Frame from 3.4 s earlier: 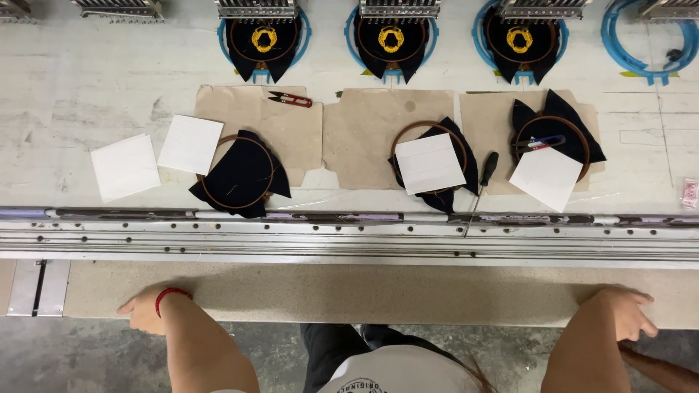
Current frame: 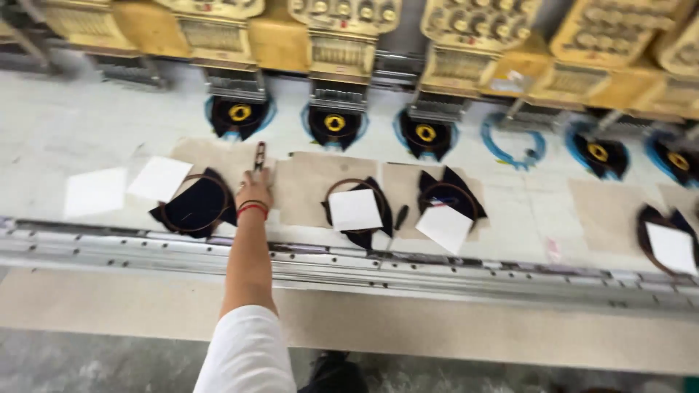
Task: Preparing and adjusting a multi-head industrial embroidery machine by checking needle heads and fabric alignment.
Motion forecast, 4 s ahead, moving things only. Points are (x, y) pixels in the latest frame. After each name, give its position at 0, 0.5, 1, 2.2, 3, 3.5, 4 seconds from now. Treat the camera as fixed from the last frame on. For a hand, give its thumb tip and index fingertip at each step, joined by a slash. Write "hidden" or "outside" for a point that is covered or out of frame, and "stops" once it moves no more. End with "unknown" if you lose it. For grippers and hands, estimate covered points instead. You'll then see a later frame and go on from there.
red thread snips: (260, 157) (265, 161) (374, 174) hidden outside hidden hidden
left hand: (269, 183)/(264, 167) (263, 168)/(262, 168) (398, 206)/(406, 201) (540, 292)/(525, 265) outside outside outside

